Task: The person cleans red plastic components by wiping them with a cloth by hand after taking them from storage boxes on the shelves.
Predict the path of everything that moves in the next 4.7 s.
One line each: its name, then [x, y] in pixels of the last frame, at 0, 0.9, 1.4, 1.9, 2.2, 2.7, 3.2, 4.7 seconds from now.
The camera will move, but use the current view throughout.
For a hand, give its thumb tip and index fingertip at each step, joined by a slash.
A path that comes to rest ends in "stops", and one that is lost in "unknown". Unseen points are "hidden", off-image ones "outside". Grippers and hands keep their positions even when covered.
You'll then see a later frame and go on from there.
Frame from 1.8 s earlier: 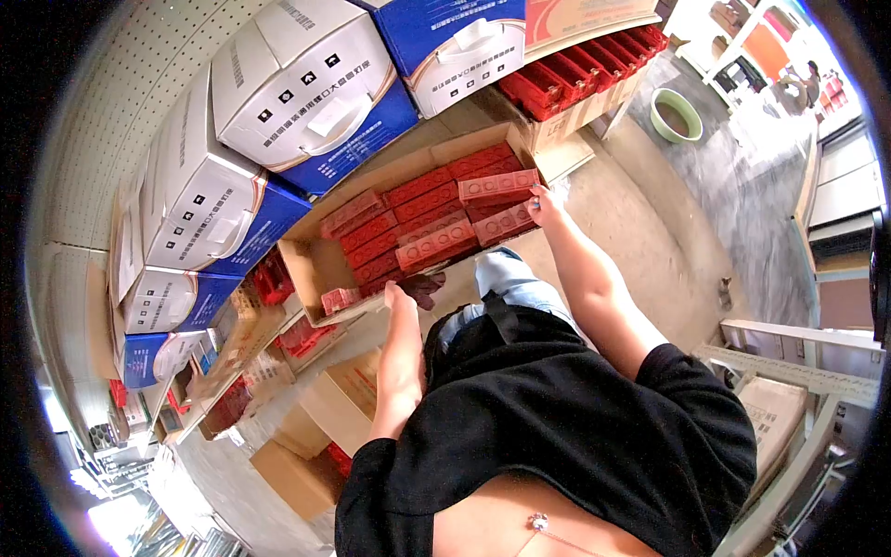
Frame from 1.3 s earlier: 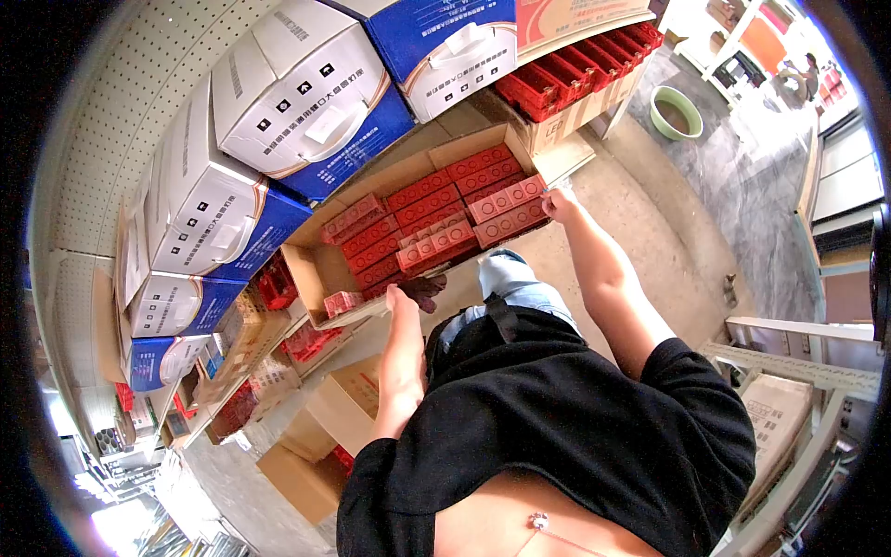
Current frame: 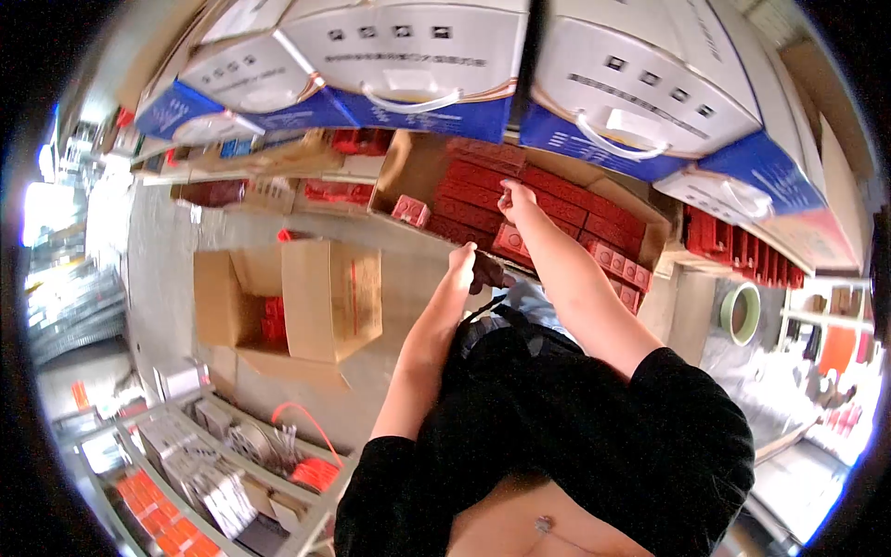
long red plastic junction box: [486, 155] [484, 161] [520, 189] [546, 229] [546, 229] [547, 215] [552, 189] [461, 173]
dark brown cloth: [489, 273] [488, 284] [489, 276] [490, 269] [489, 272] [486, 261] [505, 245] [457, 263]
long open cardboard box of red parts: [518, 220] [516, 219] [518, 217] [525, 206] [526, 207] [526, 199] [527, 192] [528, 185]
left hand: [473, 245]/[473, 256] [473, 258]/[474, 269] [474, 246]/[475, 255] [475, 238]/[475, 243] [476, 240]/[475, 245] [473, 229]/[477, 234] [490, 214]/[490, 223] [440, 227]/[446, 232]
right hand: [502, 179]/[507, 187] [502, 174]/[504, 179] [547, 205]/[545, 213] [573, 243]/[569, 250] [570, 240]/[568, 247] [569, 234]/[564, 236] [578, 200]/[574, 203] [496, 181]/[496, 183]

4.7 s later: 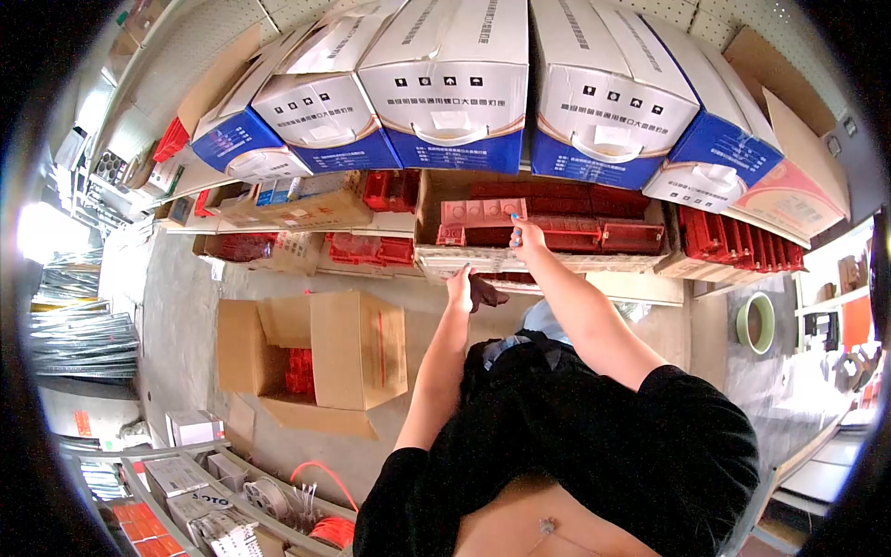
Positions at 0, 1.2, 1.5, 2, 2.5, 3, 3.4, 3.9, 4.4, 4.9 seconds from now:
long red plastic junction box: [483, 213] [529, 289] [552, 307] [617, 386] [648, 382] [640, 386] [629, 399] [624, 395] [622, 388] [633, 401]
dark brown cloth: [486, 292] [532, 342] [594, 351] [644, 360] [675, 375] [664, 383] [641, 393] [625, 397] [636, 382] [642, 399]
left hand: [468, 261]/[474, 266] [534, 302]/[532, 308] [541, 318]/[546, 314] [599, 395]/[608, 389] [629, 401]/[628, 388] [628, 405]/[622, 391] [622, 413]/[619, 404] [612, 412]/[612, 406] [609, 408]/[604, 397] [622, 419]/[616, 413]
right hand: [514, 216]/[513, 217] [527, 332]/[528, 318] [601, 342]/[602, 330] [638, 374]/[627, 361] [661, 379]/[674, 374] [670, 381]/[672, 376] [646, 398]/[653, 384] [628, 407]/[629, 389] [643, 375]/[643, 364] [638, 408]/[643, 391]

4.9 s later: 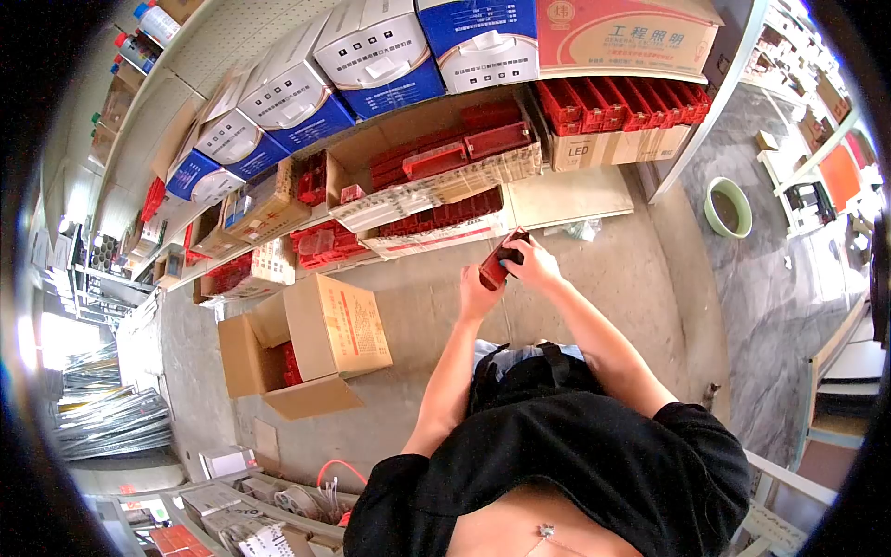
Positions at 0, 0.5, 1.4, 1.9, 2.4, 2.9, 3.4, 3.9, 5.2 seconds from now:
long red plastic junction box: [503, 259] [491, 259] [495, 248] [488, 236] [499, 230] [499, 242] [502, 254] [506, 258] [510, 277]
dark brown cloth: [511, 253] [494, 246] [506, 235] [508, 236] [523, 225] [514, 233] [541, 265] [540, 272] [511, 265]
left hand: [501, 281]/[486, 273] [495, 279]/[479, 273] [497, 269]/[488, 259] [492, 263]/[479, 256] [498, 256]/[484, 246] [500, 265]/[486, 259] [496, 275]/[481, 262] [492, 283]/[478, 256] [507, 282]/[501, 275]
right hand: [509, 263]/[510, 247] [501, 262]/[496, 256] [507, 252]/[503, 243] [511, 254]/[508, 249] [516, 237]/[514, 226] [508, 250]/[506, 238] [547, 244]/[548, 229] [545, 253]/[542, 239] [515, 275]/[511, 270]

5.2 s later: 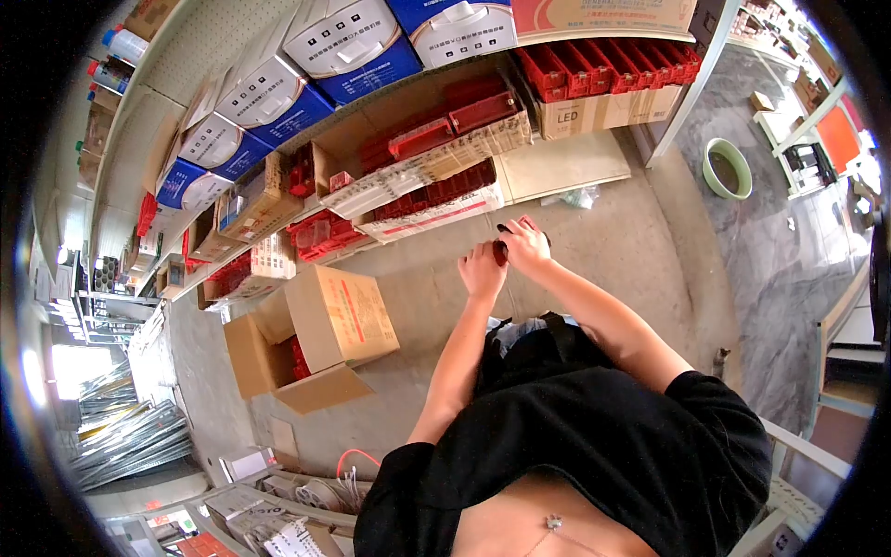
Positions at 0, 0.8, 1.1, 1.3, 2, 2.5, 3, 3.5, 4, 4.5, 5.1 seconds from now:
long red plastic junction box: [504, 249] [505, 250] [490, 240] [485, 238] [496, 259] [491, 243] [486, 251] [480, 253] [485, 258] [464, 248] [481, 261]
dark brown cloth: [504, 237] [511, 229] [535, 252] [513, 241] [507, 244] [518, 256] [520, 263] [519, 250] [506, 235] [506, 251] [505, 227]
left hand: [501, 255]/[495, 247] [502, 256]/[495, 248] [490, 255]/[478, 240] [484, 253]/[469, 236] [497, 267]/[492, 251] [491, 259]/[477, 240] [487, 264]/[479, 237] [492, 255]/[478, 230] [500, 257]/[493, 238] [476, 247]/[461, 223] [489, 261]/[482, 242]
right hand: [509, 246]/[505, 241] [514, 240]/[512, 236] [517, 255]/[517, 252] [513, 247]/[514, 242] [511, 252]/[506, 246] [520, 261]/[520, 247] [512, 255]/[521, 229] [514, 247]/[520, 228] [509, 241]/[506, 232] [504, 257]/[503, 249] [506, 238]/[503, 230]

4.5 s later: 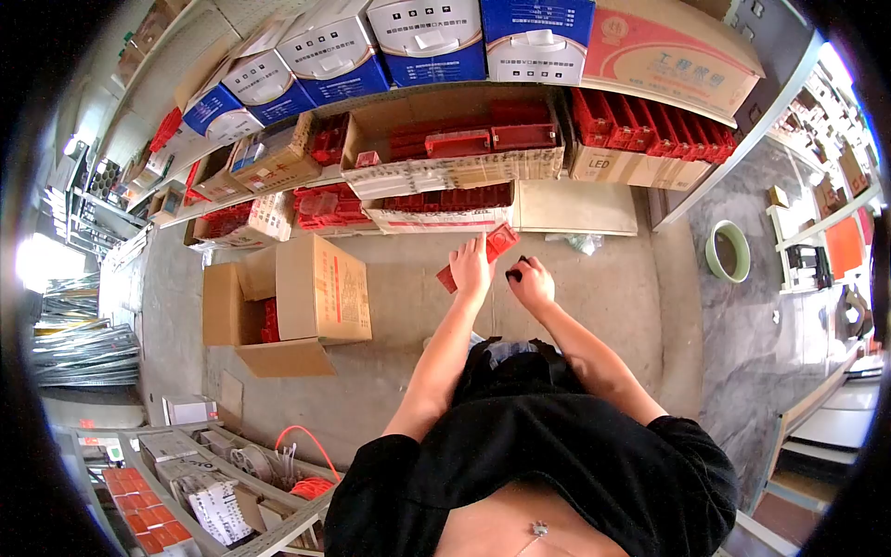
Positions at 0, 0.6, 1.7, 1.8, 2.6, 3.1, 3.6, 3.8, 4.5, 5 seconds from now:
long red plastic junction box: [479, 258] [490, 274] [483, 261] [480, 258] [467, 239] [471, 247] [464, 245] [453, 227] [460, 239] [453, 226]
dark brown cloth: [517, 272] [521, 249] [499, 252] [494, 250] [499, 237] [464, 242] [453, 251] [462, 263] [460, 257] [459, 254]
left hand: [490, 260]/[483, 234] [497, 276]/[496, 257] [479, 265]/[484, 242] [476, 258]/[483, 241] [454, 257]/[446, 233] [457, 261]/[451, 239] [454, 256]/[444, 238] [445, 247]/[428, 229] [453, 256]/[444, 238] [449, 254]/[439, 233]
right hand: [513, 277]/[513, 269] [519, 260]/[518, 251] [499, 272]/[501, 245] [497, 269]/[498, 244] [490, 240]/[499, 217] [464, 247]/[466, 234] [455, 250]/[454, 242] [464, 254]/[463, 243] [461, 259]/[458, 251] [459, 251]/[458, 242]

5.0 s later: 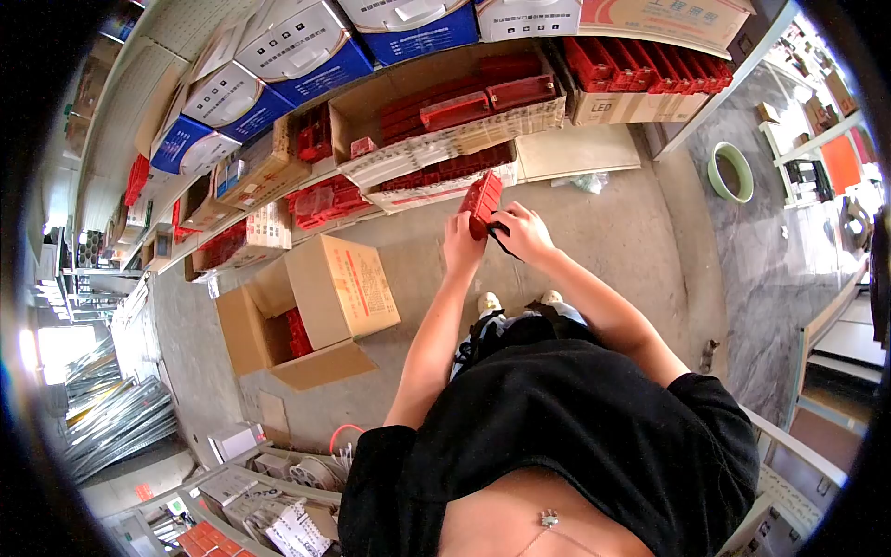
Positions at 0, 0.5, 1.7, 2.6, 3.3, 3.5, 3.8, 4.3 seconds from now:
long red plastic junction box: [482, 203] [486, 211] [498, 210] [499, 230] [506, 229] [507, 230] [501, 230] [505, 213]
dark brown cloth: [498, 233] [493, 226] [510, 223] [502, 228] [513, 222] [511, 222] [507, 223] [552, 243]
left hand: [483, 232]/[469, 213] [489, 234]/[481, 212] [498, 239]/[491, 215] [499, 242]/[493, 223] [509, 236]/[503, 221] [507, 236]/[503, 220] [504, 240]/[496, 221] [490, 236]/[473, 210]
right hand: [497, 230]/[494, 221] [499, 232]/[496, 222] [510, 223]/[509, 215] [505, 230]/[504, 223] [514, 225]/[510, 217] [512, 224]/[509, 218] [506, 223]/[503, 217] [545, 221]/[545, 200]

